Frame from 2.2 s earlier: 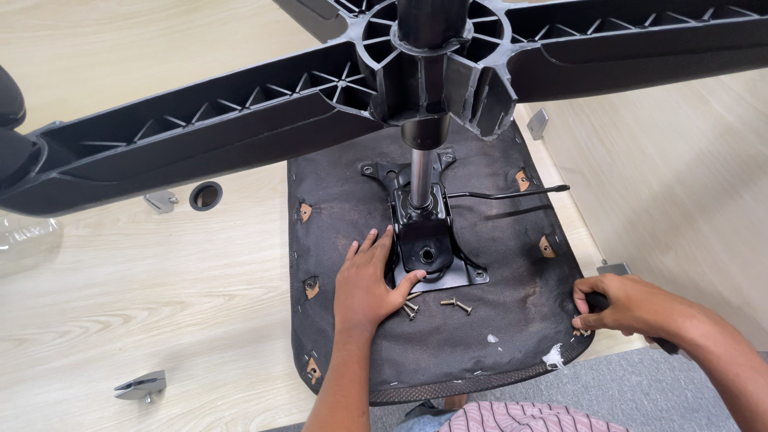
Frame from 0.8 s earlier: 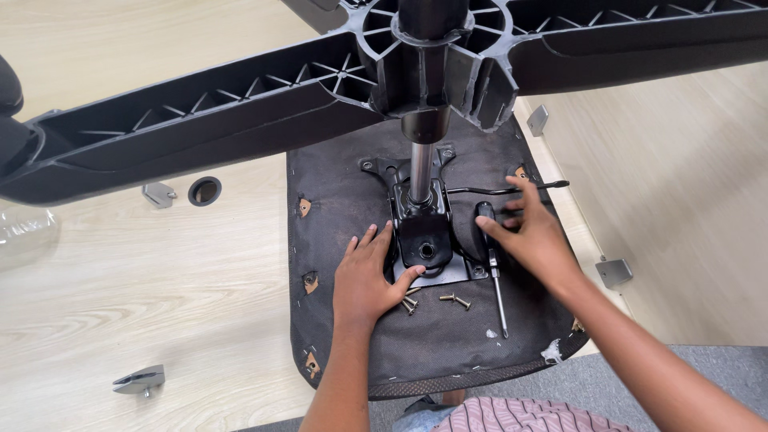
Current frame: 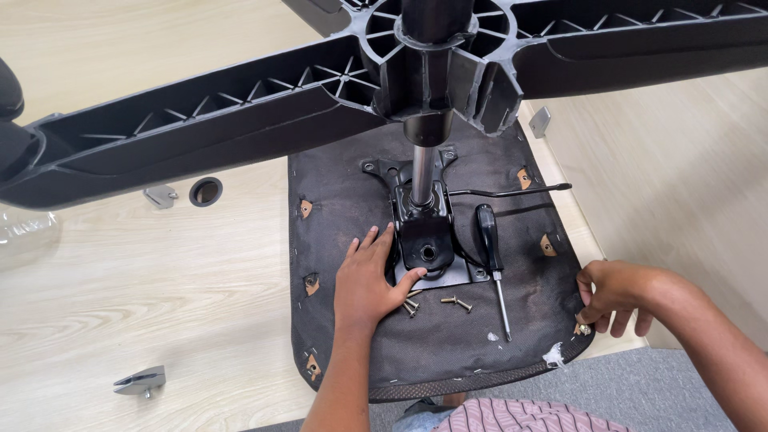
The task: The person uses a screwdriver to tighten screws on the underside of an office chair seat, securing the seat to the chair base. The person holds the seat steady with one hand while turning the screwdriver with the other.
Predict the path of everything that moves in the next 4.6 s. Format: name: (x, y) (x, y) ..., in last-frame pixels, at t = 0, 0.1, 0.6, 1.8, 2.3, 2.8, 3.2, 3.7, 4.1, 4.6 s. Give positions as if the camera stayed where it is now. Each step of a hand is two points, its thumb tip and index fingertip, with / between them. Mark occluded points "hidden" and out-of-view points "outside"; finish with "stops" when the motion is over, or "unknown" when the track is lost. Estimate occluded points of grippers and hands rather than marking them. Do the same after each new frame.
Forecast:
right hand: (584, 320)/(595, 308) (582, 321)/(592, 310) (578, 326)/(589, 309) (579, 324)/(590, 309) (576, 325)/(586, 306) (578, 322)/(586, 309) (576, 323)/(586, 309) (578, 322)/(586, 310) (570, 324)/(593, 323) (574, 332)/(601, 338)

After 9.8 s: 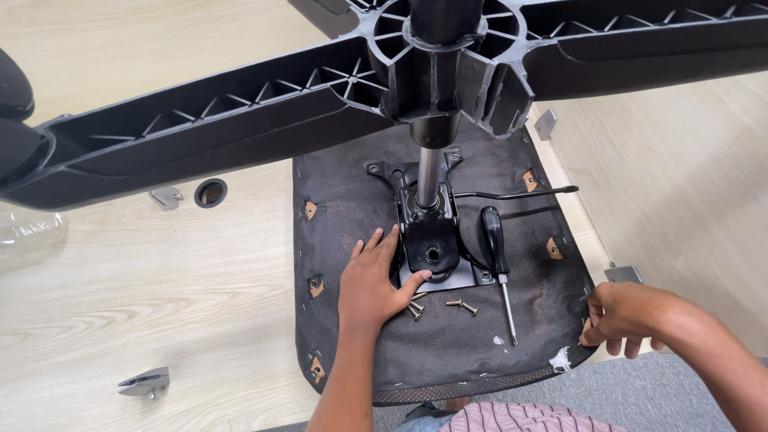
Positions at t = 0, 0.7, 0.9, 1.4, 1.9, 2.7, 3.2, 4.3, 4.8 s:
right hand: (580, 337)/(607, 339) (579, 328)/(610, 346) (584, 337)/(609, 343) (580, 332)/(611, 348) (578, 325)/(610, 350) (587, 342)/(609, 334) (524, 288)/(539, 287) (456, 249)/(468, 200) (455, 242)/(460, 200)

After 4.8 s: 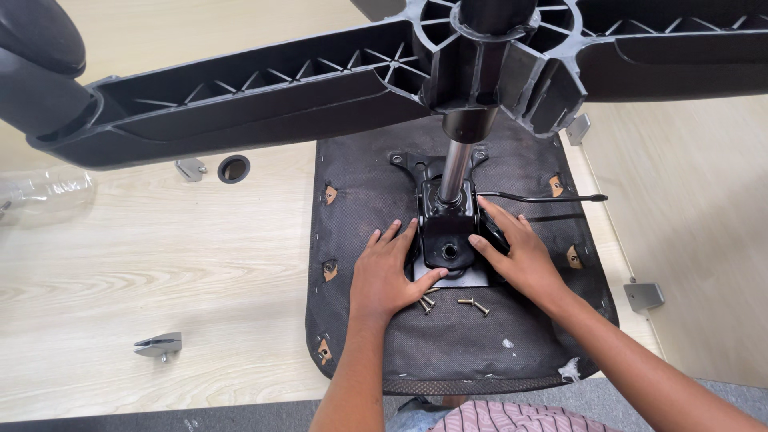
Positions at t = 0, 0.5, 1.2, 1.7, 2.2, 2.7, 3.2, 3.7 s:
left hand: (449, 274)/(410, 221) (449, 272)/(412, 220) (448, 271)/(411, 223) (446, 270)/(412, 225) (443, 263)/(412, 226) (443, 262)/(413, 225) (443, 262)/(413, 223) (429, 260)/(413, 222)

